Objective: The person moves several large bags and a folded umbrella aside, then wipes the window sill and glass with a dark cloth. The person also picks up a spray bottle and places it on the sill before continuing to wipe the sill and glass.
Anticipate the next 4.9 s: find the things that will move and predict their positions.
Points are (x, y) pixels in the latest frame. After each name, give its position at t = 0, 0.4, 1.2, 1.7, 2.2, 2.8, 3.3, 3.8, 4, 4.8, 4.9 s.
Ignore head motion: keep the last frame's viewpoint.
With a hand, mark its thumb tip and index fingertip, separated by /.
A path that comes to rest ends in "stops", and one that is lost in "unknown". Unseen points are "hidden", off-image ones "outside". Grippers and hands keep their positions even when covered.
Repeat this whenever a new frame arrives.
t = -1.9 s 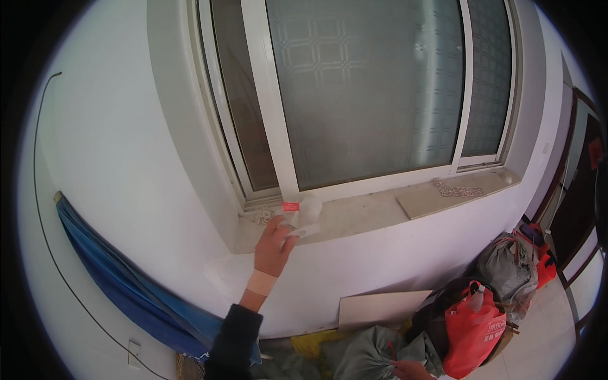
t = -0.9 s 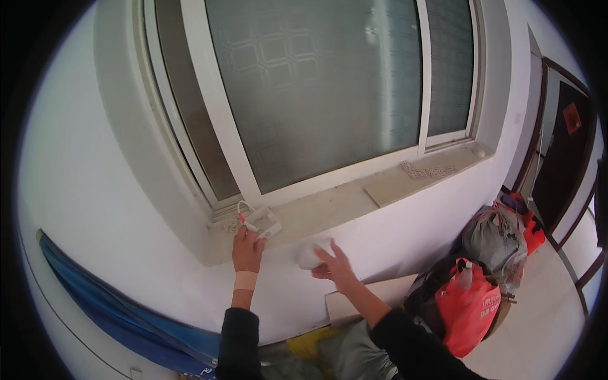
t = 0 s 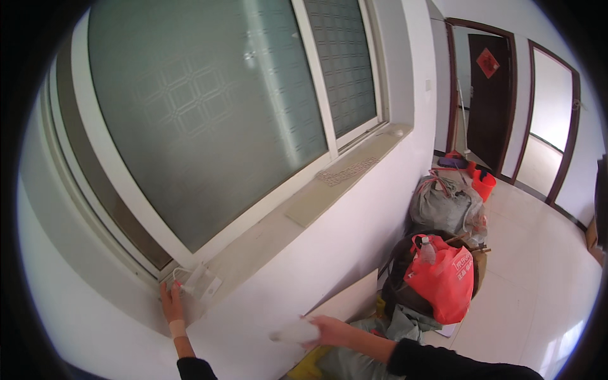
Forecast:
white light bulb: (297, 332) (401, 352) (383, 317) (366, 285) (244, 236) (246, 235) (246, 235) (246, 235) (246, 235) hidden hidden
clear plastic box with red label and white cord: (199, 283) (200, 282) (290, 204) stops
left hand: (173, 286)/(164, 282) (211, 294)/(185, 276) (300, 214)/(278, 204) outside outside outside outside outside outside (412, 376)/outside (410, 375)/(404, 376)
right hand: (309, 323)/(299, 320) (415, 346)/(404, 345) (440, 349)/(428, 353) (383, 282)/(375, 264) (253, 237)/(245, 216) (280, 221)/(276, 196) (410, 369)/(399, 358) outside outside outside outside/(517, 377)

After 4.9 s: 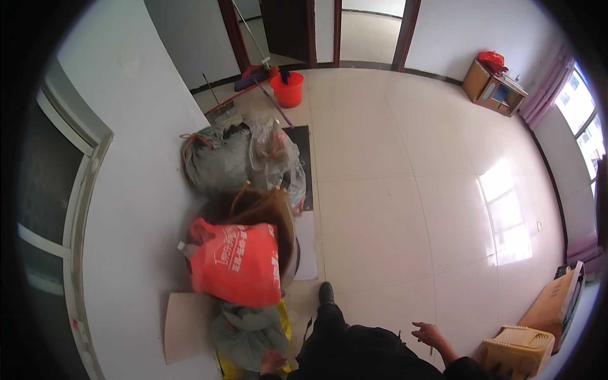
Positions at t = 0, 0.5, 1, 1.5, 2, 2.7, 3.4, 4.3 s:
left hand: (281, 356)/(278, 357) (299, 280)/(297, 280) (310, 249)/(308, 252) (294, 250)/(295, 254) (293, 156)/(293, 160) (306, 132)/(307, 138) (311, 107)/(309, 113) (321, 84)/(310, 91)
right hand: (412, 334)/(414, 324) (412, 335)/(414, 329) (432, 256)/(431, 253) (393, 166)/(390, 164) (406, 174)/(408, 176) (370, 82)/(369, 82) (311, 67)/(310, 70) (294, 86)/(297, 85)

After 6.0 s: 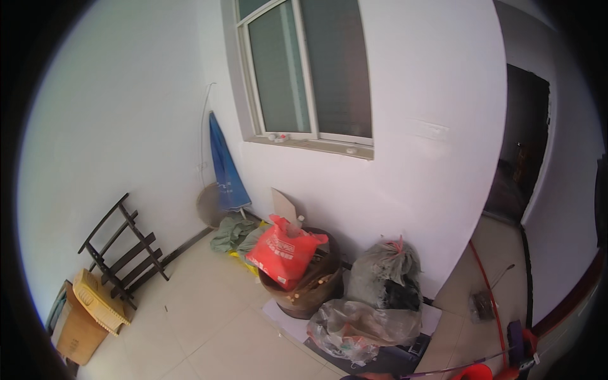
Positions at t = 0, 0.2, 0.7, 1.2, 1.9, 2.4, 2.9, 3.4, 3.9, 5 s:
dark blue cloth: hidden (354, 355) (245, 341) (183, 326) (178, 265) (170, 251) (180, 229) (198, 210) (227, 186) (254, 135)
left hand: outside (330, 366)/(343, 365) (236, 348)/(245, 344) (180, 342)/(189, 340) (175, 278)/(177, 279) (163, 265)/(169, 266) (177, 237)/(178, 239) (198, 214)/(200, 216) (227, 186)/(233, 188) (245, 146)/(246, 146)
right hand: outside (352, 359)/(352, 352) (326, 336)/(325, 328) (258, 312)/(259, 308) (245, 276)/(249, 277) (235, 239)/(237, 239) (224, 230)/(228, 231) (230, 230)/(235, 232) (229, 189)/(234, 189) (252, 129)/(254, 129)

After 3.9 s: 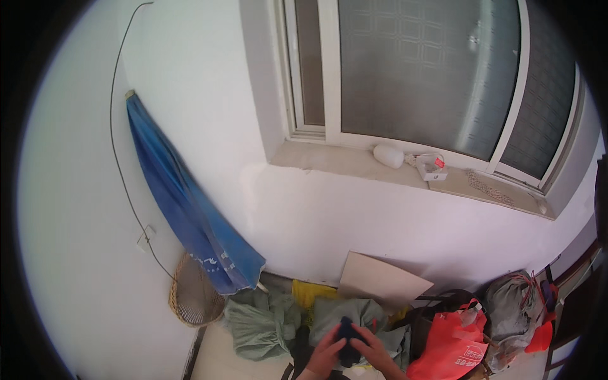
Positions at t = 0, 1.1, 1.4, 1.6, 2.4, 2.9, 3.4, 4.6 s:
white light bulb: (388, 156) (388, 156) (388, 156) (388, 156) (388, 156) (388, 156) (388, 156) (317, 135)
dark blue cloth: (348, 342) (334, 142) (286, 156) (305, 167) (318, 161) (342, 173) (291, 158) (294, 144)
left hand: (342, 340)/(342, 326) (280, 178)/(283, 176) (277, 185)/(279, 183) (275, 184)/(277, 183) (271, 184)/(277, 182) (267, 186)/(275, 186) (269, 199)/(276, 201) (322, 151)/(321, 119)
right hand: (351, 343)/(351, 330) (340, 132)/(341, 131) (283, 150)/(285, 141) (310, 160)/(307, 150) (308, 159)/(305, 149) (340, 175)/(341, 167) (290, 156)/(291, 144) (302, 150)/(300, 140)

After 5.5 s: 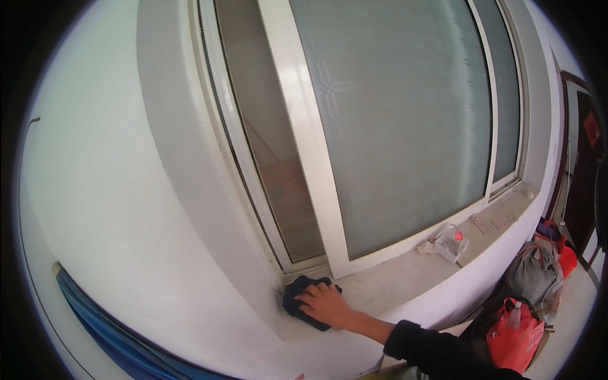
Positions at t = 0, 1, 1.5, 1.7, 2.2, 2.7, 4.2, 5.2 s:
white light bulb: hidden (304, 299) (294, 287) (297, 288) (300, 303) stops
clear plastic box with red label and white cord: (451, 244) (451, 244) (451, 244) (451, 244) (451, 244) (432, 243) (337, 297) (346, 298)
dark blue cloth: (308, 301) (344, 295) (329, 324) (339, 319) (402, 306) (403, 302) (380, 290) (463, 356)
left hand: outside/(300, 378) (310, 304)/(294, 283) (296, 292)/(288, 271) (299, 292)/(290, 270) (421, 264)/(422, 244) (417, 262)/(413, 253) (329, 319)/(323, 315) (444, 295)/(440, 271)
right hand: (302, 309)/(298, 298) (332, 297)/(328, 288) (322, 321)/(318, 311) (337, 321)/(337, 311) (399, 297)/(403, 282) (397, 298)/(402, 285) (366, 299)/(359, 288) (466, 345)/(462, 342)

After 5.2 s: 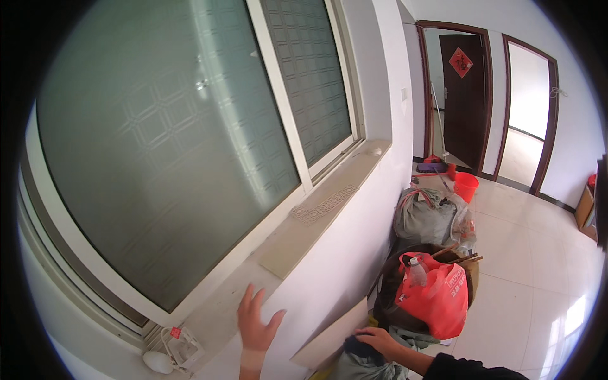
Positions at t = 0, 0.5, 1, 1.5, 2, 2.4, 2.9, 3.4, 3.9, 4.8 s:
dark blue cloth: (363, 348) (426, 354) (424, 363) (410, 362) (399, 363) (405, 367) (416, 368) (412, 366) (403, 364) (248, 283)
long wooden lattice strip: (326, 204) (326, 204) (326, 221) (216, 258) (159, 326) (173, 335) stops
small wooden lattice square: hidden hidden hidden (290, 244) (290, 244) (290, 244) (290, 244) (205, 289) (152, 333) (160, 329)
left hand: (280, 313)/(260, 292) (325, 234)/(312, 213) (297, 237)/(296, 234) (188, 297)/(186, 292) (142, 350)/(140, 346) (169, 355)/(160, 339) (301, 267)/(289, 250) (214, 291)/(212, 289) (170, 349)/(157, 338) (216, 360)/(204, 347)
right hand: (357, 338)/(355, 334) (430, 352)/(427, 350) (430, 354)/(427, 353) (417, 362)/(412, 355) (406, 356)/(401, 355) (407, 358)/(403, 358) (422, 369)/(418, 361) (415, 359)/(412, 357) (405, 348)/(401, 348) (243, 287)/(233, 284)

